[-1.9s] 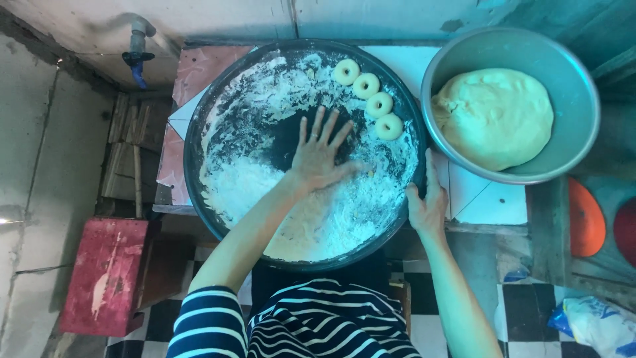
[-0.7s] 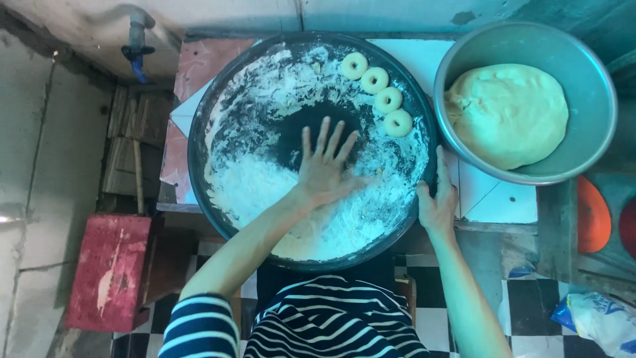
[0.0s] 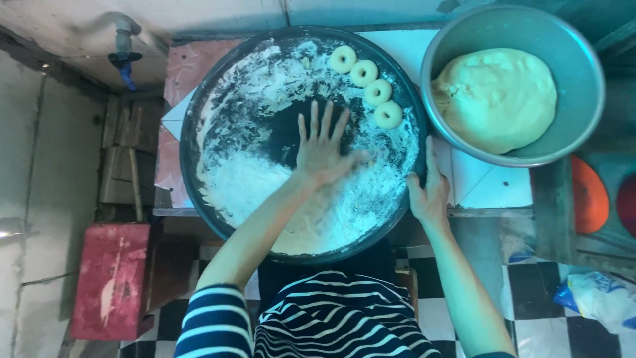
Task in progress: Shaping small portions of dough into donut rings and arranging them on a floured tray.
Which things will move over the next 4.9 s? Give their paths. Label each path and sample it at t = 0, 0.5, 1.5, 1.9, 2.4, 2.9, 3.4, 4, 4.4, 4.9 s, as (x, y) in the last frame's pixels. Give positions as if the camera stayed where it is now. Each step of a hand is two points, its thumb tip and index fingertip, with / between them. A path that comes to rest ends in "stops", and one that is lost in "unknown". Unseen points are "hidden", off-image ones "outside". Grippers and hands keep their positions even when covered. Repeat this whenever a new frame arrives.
left hand: (370, 155)/(349, 110) (351, 169)/(328, 119) (312, 112)/(276, 74) (355, 147)/(326, 104) (353, 123)/(334, 83) (366, 141)/(347, 96) (332, 153)/(337, 124) (273, 107)/(297, 97) (310, 126)/(322, 109) (269, 122)/(300, 106)
right hand: (411, 175)/(427, 141) (410, 176)/(425, 142) (414, 175)/(431, 138) (409, 169)/(427, 132) (412, 171)/(426, 133) (411, 168)/(425, 131) (411, 168)/(425, 130) (424, 167)/(441, 142) (293, 137)/(295, 94) (282, 166)/(290, 104)

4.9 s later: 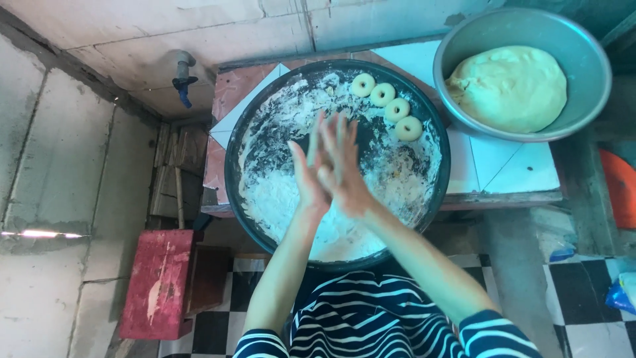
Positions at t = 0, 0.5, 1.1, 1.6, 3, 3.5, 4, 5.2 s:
left hand: (304, 135)/(330, 123) (291, 138)/(316, 108) (236, 159)/(228, 164) (233, 168)/(224, 153) (219, 168)/(222, 163) (221, 169)/(223, 164) stops
right hand: (316, 169)/(322, 118) (326, 158)/(327, 137) (320, 159)/(305, 144) (303, 178)/(296, 154) (302, 136)/(303, 111) (287, 134)/(281, 110) (275, 157)/(268, 133) (285, 149)/(283, 124)

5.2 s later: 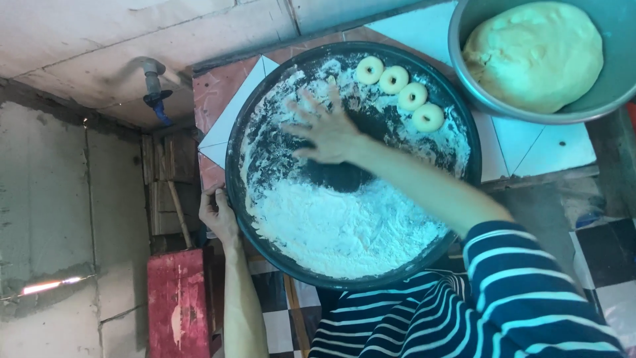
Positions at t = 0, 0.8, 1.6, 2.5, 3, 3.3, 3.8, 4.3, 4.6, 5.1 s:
right hand: (289, 157)/(280, 126) (315, 175)/(304, 146) (297, 157)/(284, 129) (289, 191)/(268, 161) (284, 183)/(268, 162) (335, 156)/(321, 133) (332, 158)/(317, 137) (328, 172)/(316, 147) (287, 154)/(277, 128) (285, 152)/(284, 128)

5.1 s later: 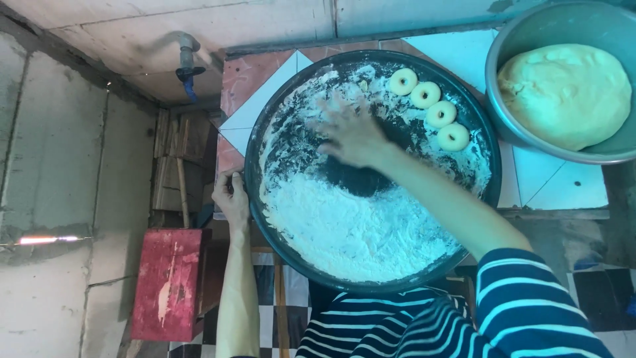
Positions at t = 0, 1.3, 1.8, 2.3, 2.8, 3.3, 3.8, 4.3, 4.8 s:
small dough ball: hidden (366, 151) (378, 132) hidden hidden hidden (381, 210) hidden hidden
left hand: (234, 174)/(240, 168) (233, 173)/(240, 168) (286, 139)/(281, 127) (345, 128)/(361, 101) (325, 161)/(363, 125) (383, 181)/(400, 157) (381, 199)/(387, 148) (328, 171)/(358, 149) (373, 187)/(406, 168)
right hand: (310, 149)/(311, 127) (384, 143)/(371, 127) (389, 115)/(372, 110) (383, 175)/(374, 110) (346, 235)/(340, 172) (379, 201)/(384, 136) (364, 224)/(370, 146) (332, 249)/(317, 190) (369, 206)/(369, 142)

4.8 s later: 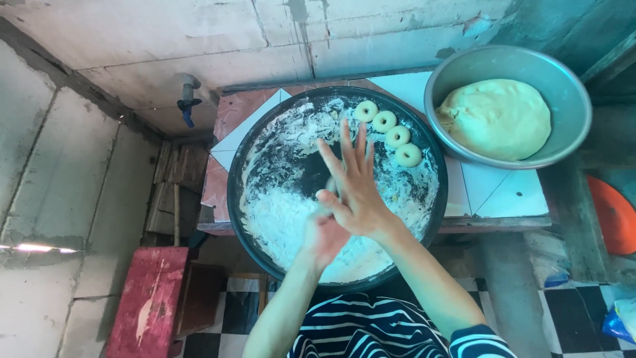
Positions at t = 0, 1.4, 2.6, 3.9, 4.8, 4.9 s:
left hand: (327, 185)/(354, 170) (315, 200)/(329, 158) (315, 194)/(332, 176) (266, 191)/(304, 149) (279, 198)/(315, 161) (293, 195)/(328, 167)
right hand: (316, 192)/(315, 141) (314, 240)/(297, 194) (324, 207)/(324, 157) (297, 223)/(298, 170) (267, 254)/(256, 205) (289, 211)/(287, 160)

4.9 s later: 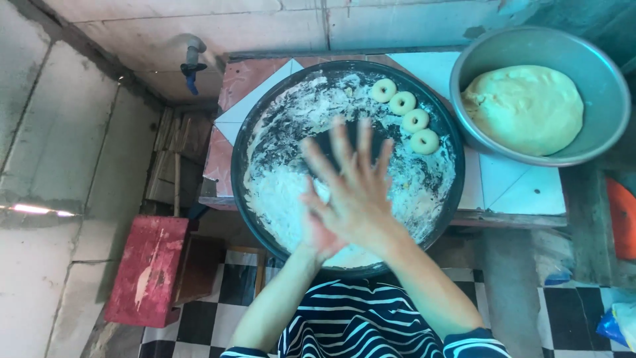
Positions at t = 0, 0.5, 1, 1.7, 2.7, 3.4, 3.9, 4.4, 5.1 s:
small dough ball: hidden hidden hidden hidden (330, 197) (320, 201) (341, 213) (338, 213) hidden
left hand: (305, 177)/(343, 149) (267, 189)/(291, 135) (295, 220)/(297, 156) (342, 204)/(327, 146) (314, 180)/(330, 144) (261, 174)/(302, 131) (302, 174)/(344, 147) (309, 178)/(348, 152) (287, 166)/(325, 142)
right hand: (298, 193)/(300, 138) (287, 241)/(291, 177) (310, 218)/(311, 159) (309, 252)/(308, 199) (304, 198)/(315, 142) (293, 229)/(287, 180) (404, 163)/(400, 120) (335, 193)/(332, 140) (303, 222)/(298, 175)

